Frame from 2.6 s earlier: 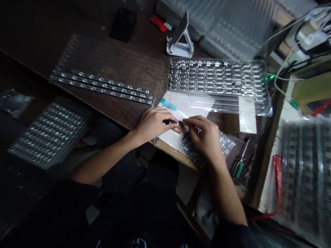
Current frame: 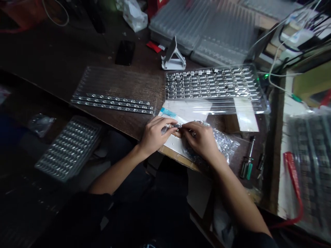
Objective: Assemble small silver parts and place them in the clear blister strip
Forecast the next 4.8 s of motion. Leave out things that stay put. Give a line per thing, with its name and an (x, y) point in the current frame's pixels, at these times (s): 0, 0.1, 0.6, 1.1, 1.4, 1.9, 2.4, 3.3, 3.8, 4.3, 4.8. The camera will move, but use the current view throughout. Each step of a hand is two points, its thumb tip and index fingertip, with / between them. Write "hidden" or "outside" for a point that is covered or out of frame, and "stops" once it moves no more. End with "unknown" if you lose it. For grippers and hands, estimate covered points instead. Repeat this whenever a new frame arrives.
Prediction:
small silver metal part: (177, 127) (172, 125) (148, 94) (150, 99) (162, 99) (163, 98) (161, 99) (163, 110) (150, 97) (151, 101) (152, 97)
left hand: (177, 126)/(177, 122) (172, 126)/(172, 119) (149, 97)/(149, 95) (148, 98)/(148, 99) (156, 98)/(154, 99) (162, 99)/(163, 97) (159, 104)/(163, 97) (160, 111)/(163, 109) (151, 100)/(151, 97) (150, 101)/(152, 100) (152, 98)/(151, 96)
right hand: (185, 128)/(179, 127) (180, 131)/(174, 130) (180, 130)/(172, 124) (194, 131)/(189, 129) (192, 133)/(188, 130) (191, 134)/(187, 132) (191, 134)/(186, 131) (191, 133)/(186, 131) (191, 133)/(186, 131) (191, 134)/(186, 131) (193, 134)/(190, 130)

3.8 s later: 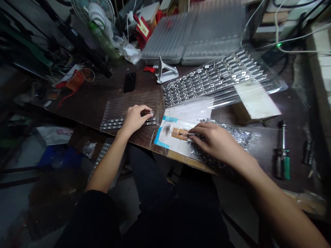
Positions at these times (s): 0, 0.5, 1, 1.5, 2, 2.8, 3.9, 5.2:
left hand: (152, 114)/(153, 112) (152, 115)/(154, 114) (152, 113)/(151, 111) (153, 114)/(155, 114) (149, 115)/(151, 114) (264, 77)/(259, 76) (177, 132)/(179, 131) (184, 132)/(181, 130)
right hand: (192, 135)/(189, 134) (192, 136)/(189, 134) (195, 135)/(193, 133) (196, 136)/(192, 132) (199, 137)/(196, 131) (205, 132)/(195, 128) (189, 126)/(185, 127) (195, 138)/(195, 136)

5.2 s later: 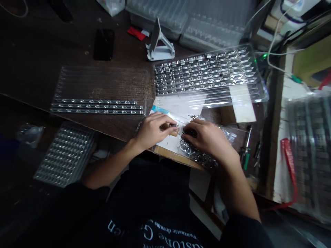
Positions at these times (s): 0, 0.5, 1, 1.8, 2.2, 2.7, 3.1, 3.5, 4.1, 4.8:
small silver metal part: (175, 126) (177, 127) (172, 119) (138, 100) (140, 103) stops
small silver metal part: hidden hidden hidden hidden hidden hidden (160, 89) (169, 126) (170, 128) (164, 121)
left hand: (177, 127)/(174, 124) (178, 129)/(174, 129) (173, 121)/(170, 120) (138, 98)/(138, 99) (138, 99)/(137, 101) (161, 90)/(161, 89) (162, 92)/(161, 90) (168, 126)/(169, 123) (170, 130)/(173, 126) (163, 124)/(164, 120)
right hand: (185, 133)/(185, 130) (184, 129)/(183, 127) (184, 128)/(184, 128) (176, 132)/(166, 130) (187, 130)/(185, 128) (193, 128)/(186, 129) (195, 124)/(185, 121) (188, 119)/(181, 119) (180, 125)/(176, 124) (175, 129)/(172, 125)

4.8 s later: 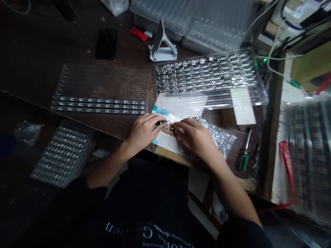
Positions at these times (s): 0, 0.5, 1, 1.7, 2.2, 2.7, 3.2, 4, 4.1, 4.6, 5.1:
green and black handled screwdriver: (244, 152) (244, 152) (244, 152) (244, 152) (244, 152) (267, 158) (197, 155) (196, 146) (199, 148) (250, 167) hidden
small silver metal part: (166, 123) (178, 128) (176, 126) (162, 116) (167, 122) (163, 123) (168, 128) (166, 125) (165, 124) (166, 125) (173, 121)
left hand: (165, 125)/(166, 121) (177, 129)/(177, 128) (177, 128)/(173, 130) (161, 117)/(164, 113) (166, 125)/(164, 119) (164, 123)/(170, 119) (167, 128)/(174, 126) (169, 124)/(170, 120) (167, 122)/(169, 118) (168, 124)/(170, 121) (172, 125)/(176, 116)
right hand: (177, 131)/(173, 126) (187, 131)/(184, 132) (198, 123)/(188, 124) (173, 132)/(166, 132) (220, 147)/(225, 142) (260, 170)/(254, 157) (205, 161)/(198, 157) (207, 154)/(200, 144) (208, 155)/(204, 145) (244, 172)/(253, 166) (221, 143)/(219, 134)

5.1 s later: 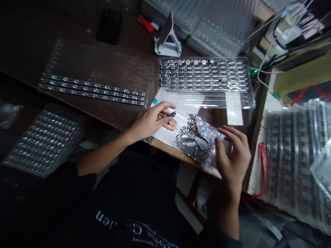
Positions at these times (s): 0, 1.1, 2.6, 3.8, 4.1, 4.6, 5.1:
small silver metal part: (173, 114) (183, 117) (175, 118) (173, 120) (174, 120) stops
left hand: (171, 118)/(175, 110) (169, 114)/(171, 114) (170, 120)/(173, 119) (169, 118)/(171, 119) (168, 119)/(171, 121) (167, 119)/(169, 122) (169, 122)/(170, 125)
right hand: (214, 138)/(213, 129) (182, 116)/(182, 116) (177, 119)/(179, 120) (177, 121)/(175, 120) stops

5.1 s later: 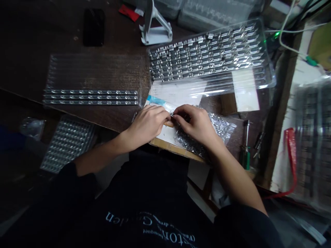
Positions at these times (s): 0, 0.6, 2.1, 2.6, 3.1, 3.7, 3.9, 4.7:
small silver metal part: (171, 116) (167, 117) (164, 118) (166, 119) (165, 111) (133, 83) (128, 88) hidden
left hand: (165, 118)/(168, 121) (164, 116)/(164, 112) (162, 115)/(162, 115) (163, 115)/(162, 114) (163, 117)/(162, 116) (158, 113)/(163, 113) (161, 114)/(164, 114) (165, 77)/(165, 75)
right hand: (175, 115)/(173, 115) (172, 117)/(169, 118) (170, 120)/(168, 121) (172, 118)/(168, 119) (171, 109)/(168, 109) (146, 86)/(140, 88) (181, 100)/(177, 102) (191, 110)/(186, 109)

